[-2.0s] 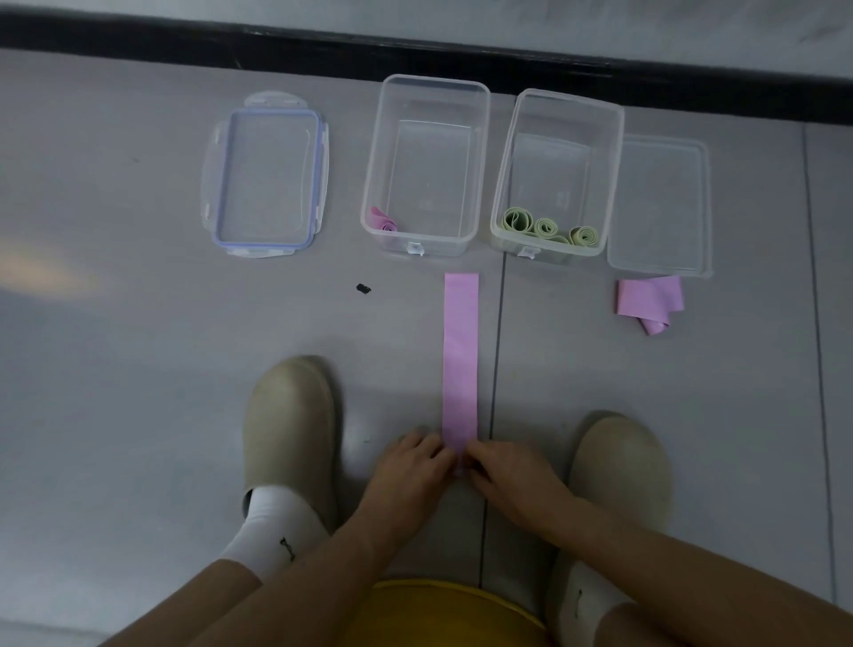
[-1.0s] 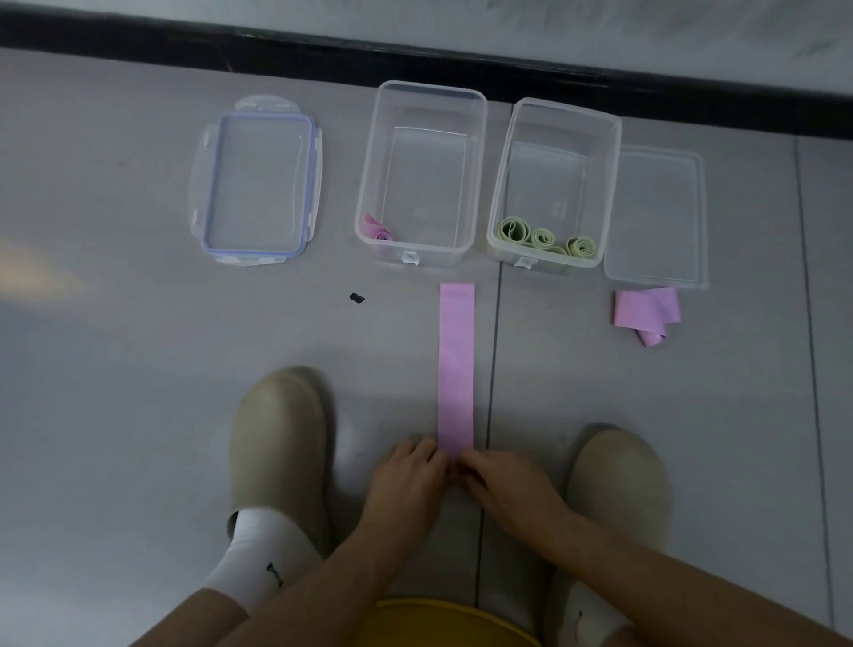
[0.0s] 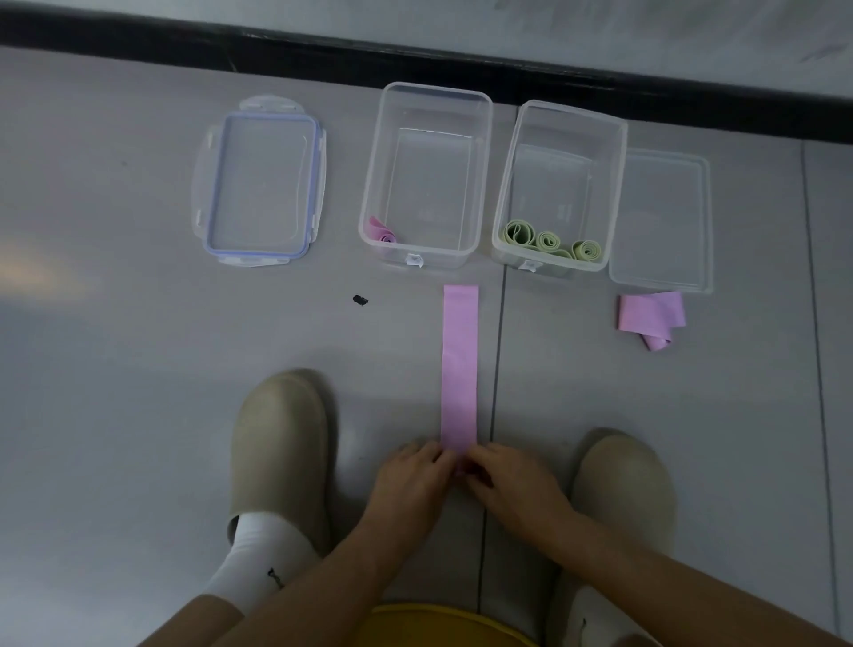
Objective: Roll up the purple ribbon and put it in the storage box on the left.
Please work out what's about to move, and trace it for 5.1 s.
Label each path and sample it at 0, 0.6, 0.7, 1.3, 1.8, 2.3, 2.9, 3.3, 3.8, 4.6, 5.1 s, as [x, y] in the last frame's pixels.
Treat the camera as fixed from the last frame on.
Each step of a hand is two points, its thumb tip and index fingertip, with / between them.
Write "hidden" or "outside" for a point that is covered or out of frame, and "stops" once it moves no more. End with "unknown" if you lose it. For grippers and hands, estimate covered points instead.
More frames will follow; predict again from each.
purple ribbon: [460, 375] [458, 370] [458, 369] [459, 365] [458, 362] [459, 358] [459, 352] [459, 352] [459, 348] [460, 335] [460, 330]
left hand: [450, 490]/[450, 479] [452, 476]/[452, 463] [458, 475]/[454, 460] [452, 464]/[450, 454] [450, 448]/[442, 443] [450, 441]/[445, 429] [446, 417]/[439, 418] [449, 424]/[442, 418] [445, 407]/[437, 410] [452, 390]/[444, 387] [446, 369]/[443, 370]
right hand: [458, 473]/[463, 467] [460, 467]/[466, 462] [460, 465]/[466, 459] [459, 457]/[467, 452] [463, 442]/[469, 440] [459, 434]/[471, 423] [467, 423]/[471, 414] [464, 417]/[470, 413] [470, 417]/[473, 407] [467, 387]/[470, 378] [466, 381]/[472, 370]

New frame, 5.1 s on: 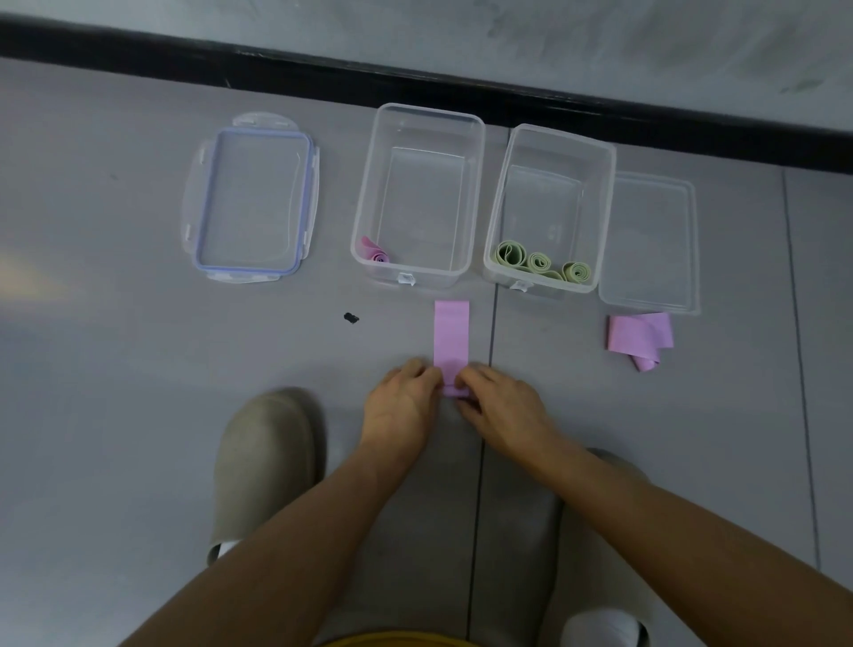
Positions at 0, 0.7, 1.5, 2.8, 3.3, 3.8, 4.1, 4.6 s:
purple ribbon: [452, 350] [452, 339] [453, 334] [455, 334] [453, 330] [451, 337] [454, 335] [414, 223]
left hand: [437, 388]/[433, 389] [446, 375]/[445, 365] [440, 364]/[438, 358] [442, 357]/[441, 349] [447, 345]/[447, 330] [439, 341]/[438, 332] [436, 333]/[438, 316] [409, 223]/[406, 219]
right hand: [457, 401]/[463, 390] [458, 381]/[459, 373] [460, 360]/[463, 359] [458, 356]/[465, 348] [458, 342]/[463, 337] [457, 339]/[458, 336] [454, 342]/[458, 333] [410, 220]/[417, 191]

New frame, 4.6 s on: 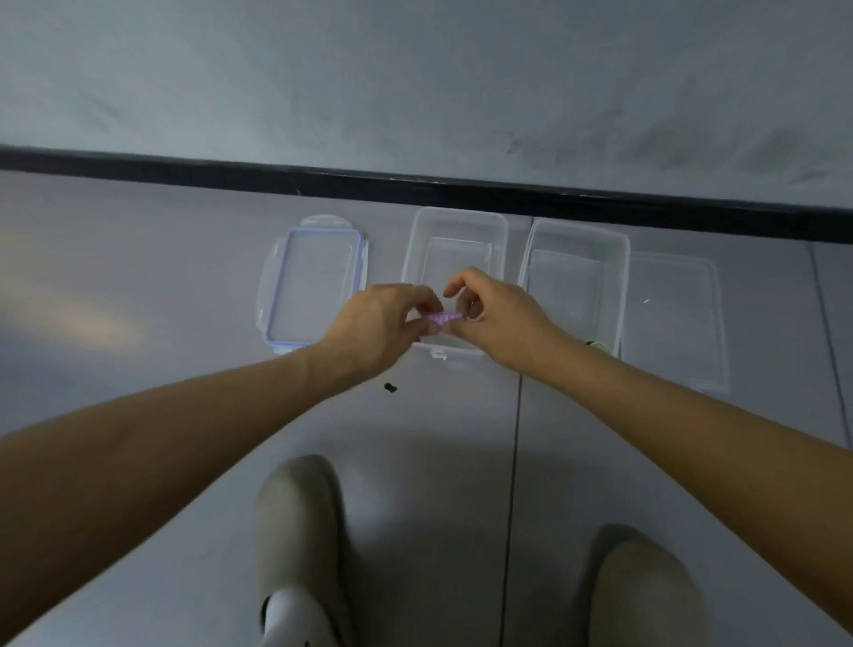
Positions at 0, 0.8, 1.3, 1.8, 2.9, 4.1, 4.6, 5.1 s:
purple ribbon: [441, 319] [446, 321] [428, 337] [425, 336] [436, 338] hidden [434, 329] [434, 329]
left hand: [437, 318]/[435, 314] [404, 321]/[414, 309] [392, 376]/[408, 342] [391, 385]/[416, 342] [417, 345]/[422, 334] [531, 342]/[531, 281] [661, 416]/[682, 395] [646, 432]/[665, 403]
right hand: [437, 319]/[444, 294] [445, 325]/[438, 324] [429, 341]/[424, 337] [421, 341]/[429, 341] [453, 328]/[439, 329] [600, 297]/[589, 286] [708, 409]/[697, 392] [664, 427]/[664, 406]

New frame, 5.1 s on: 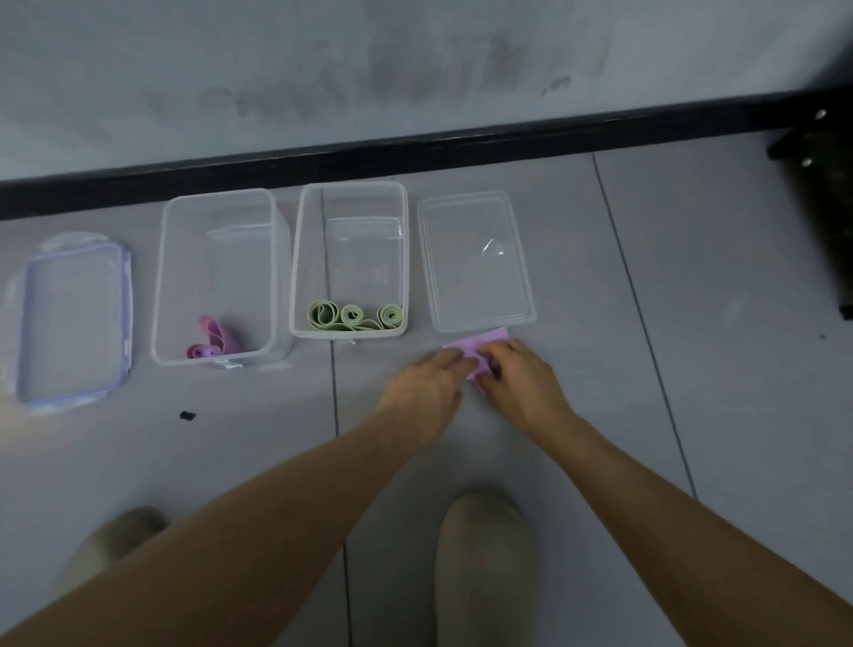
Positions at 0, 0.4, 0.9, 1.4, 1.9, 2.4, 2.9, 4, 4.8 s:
purple ribbon: [476, 352] [417, 381] [323, 422] [327, 459] [327, 474] [334, 477] [335, 481] [324, 439] [334, 442]
left hand: [458, 386]/[474, 351] [395, 406]/[392, 386] [325, 456]/[311, 454] [316, 467]/[312, 461] [323, 512]/[314, 463] [323, 534]/[318, 478] [316, 534]/[317, 490] [305, 429]/[296, 434] [329, 549]/[323, 549]
right hand: [478, 376]/[479, 353] [397, 403]/[397, 385] [347, 476]/[358, 445] [350, 552]/[348, 530] [304, 579]/[312, 553] [325, 592]/[336, 576] [332, 597]/[335, 583] [348, 525]/[349, 523] [346, 547]/[358, 539]

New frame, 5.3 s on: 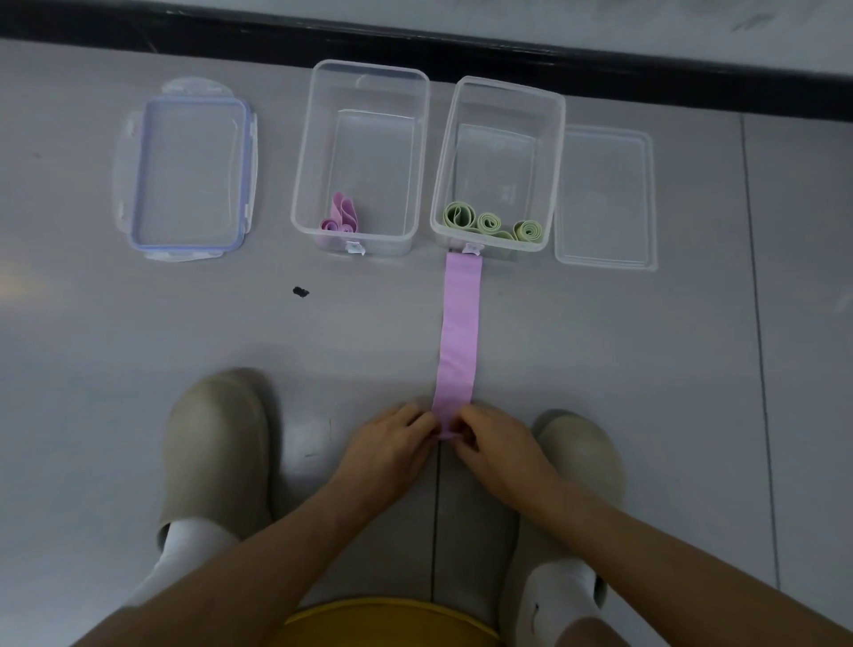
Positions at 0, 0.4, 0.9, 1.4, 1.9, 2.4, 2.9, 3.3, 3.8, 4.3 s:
left hand: [433, 440]/[429, 437] [447, 450]/[448, 437] [441, 445]/[435, 442] [441, 449]/[442, 438] [434, 446]/[443, 434] [440, 439]/[438, 433] [435, 430]/[436, 424] [437, 427]/[440, 423] [434, 424]/[441, 409] [446, 408]/[435, 411]
right hand: [452, 440]/[456, 432] [448, 449]/[456, 442] [455, 441]/[457, 436] [455, 443]/[461, 440] [456, 443]/[457, 432] [452, 426]/[458, 422] [461, 433]/[465, 428] [453, 422]/[461, 418] [456, 416]/[460, 412] [448, 410]/[458, 403]

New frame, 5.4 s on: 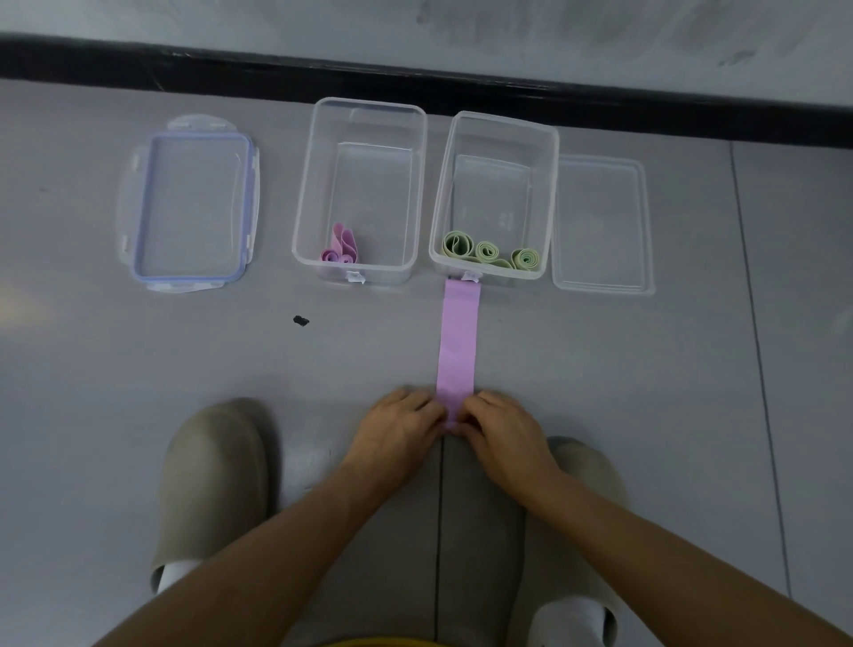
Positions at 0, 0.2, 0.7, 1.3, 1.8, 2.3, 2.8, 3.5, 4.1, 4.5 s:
purple ribbon: [457, 352] [458, 351] [458, 349] [459, 343] [460, 337] [461, 332] [461, 328] [460, 322] [456, 328] [460, 330]
left hand: [445, 423]/[436, 422] [445, 419]/[441, 415] [442, 419]/[435, 411] [444, 399]/[437, 400] [447, 389]/[440, 393] [453, 380]/[441, 378] [449, 364]/[444, 364] [454, 357]/[446, 357] [451, 368]/[443, 358] [438, 364]/[442, 357]
right hand: [450, 424]/[466, 426] [457, 421]/[467, 421] [456, 415]/[467, 418] [457, 406]/[467, 405] [459, 394]/[464, 391] [464, 382]/[463, 379] [469, 380]/[467, 367] [469, 363]/[471, 356] [465, 361]/[465, 358] [458, 367]/[464, 360]

